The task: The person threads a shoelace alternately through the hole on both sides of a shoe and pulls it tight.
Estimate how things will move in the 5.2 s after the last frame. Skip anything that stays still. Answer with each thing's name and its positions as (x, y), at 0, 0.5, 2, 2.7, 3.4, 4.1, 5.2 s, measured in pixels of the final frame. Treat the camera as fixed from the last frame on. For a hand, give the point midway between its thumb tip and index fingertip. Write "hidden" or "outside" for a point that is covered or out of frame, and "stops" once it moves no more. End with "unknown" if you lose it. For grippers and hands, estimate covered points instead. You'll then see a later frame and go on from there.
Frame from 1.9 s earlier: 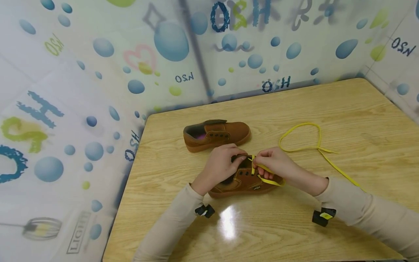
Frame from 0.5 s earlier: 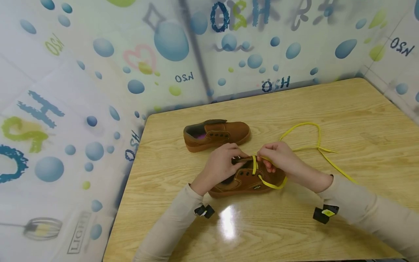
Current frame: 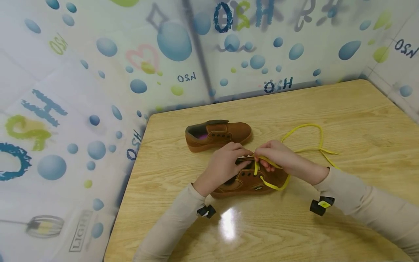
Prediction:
left hand: (248, 158) (248, 159) (244, 161) (247, 159) (245, 165) (231, 169) (211, 172)
right hand: (253, 159) (256, 156) (247, 153) (248, 151) (246, 151) (250, 149) (251, 151)

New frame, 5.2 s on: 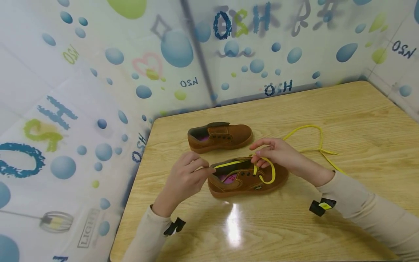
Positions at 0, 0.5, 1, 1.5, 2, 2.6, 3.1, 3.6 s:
yellow shoelace: (254, 164) (252, 165) (253, 167) (253, 164) (252, 166) (248, 163) (242, 163) (242, 163)
left hand: (210, 171) (208, 183) (228, 201) (207, 173) (214, 175) (197, 169) (178, 163) (175, 165)
right hand: (250, 151) (249, 153) (250, 153) (249, 154) (248, 155) (248, 156) (248, 158) (256, 167)

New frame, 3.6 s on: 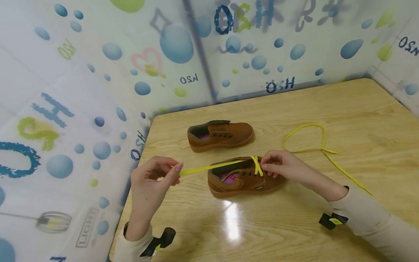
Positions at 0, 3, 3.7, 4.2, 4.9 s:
yellow shoelace: (244, 163) (255, 179) (255, 168) stops
right hand: (258, 166) (259, 206) (253, 165) (249, 173) (249, 181)

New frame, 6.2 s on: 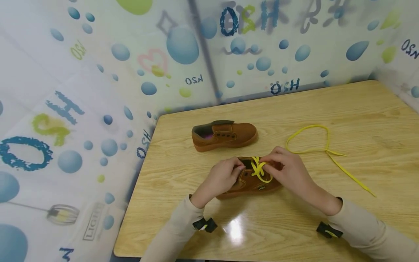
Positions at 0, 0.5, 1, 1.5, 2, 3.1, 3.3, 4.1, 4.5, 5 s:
yellow shoelace: (259, 169) (256, 166) (253, 166) (251, 166) (248, 166) (243, 166) stops
left hand: (241, 169) (234, 166) (222, 158) (218, 156) (213, 154) (202, 147) (202, 148) (199, 147) (198, 147) (195, 142)
right hand: (258, 165) (257, 162) (257, 162) (252, 159) (252, 162) (250, 172) (249, 177) (250, 172) stops

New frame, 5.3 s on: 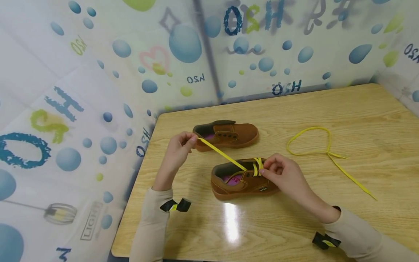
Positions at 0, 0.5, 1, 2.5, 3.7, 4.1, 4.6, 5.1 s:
yellow shoelace: (244, 167) (244, 167) (245, 166) (241, 166) (255, 167) stops
left hand: (193, 138) (189, 136) (184, 134) (181, 131) (225, 174) (231, 174) stops

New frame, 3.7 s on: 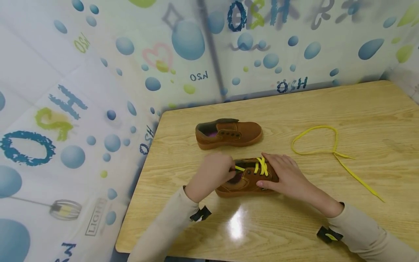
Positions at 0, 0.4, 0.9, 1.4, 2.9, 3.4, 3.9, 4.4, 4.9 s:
left hand: (228, 173) (233, 173) (232, 173) (234, 173) (239, 174) (238, 170) (234, 156) (233, 147) (244, 163)

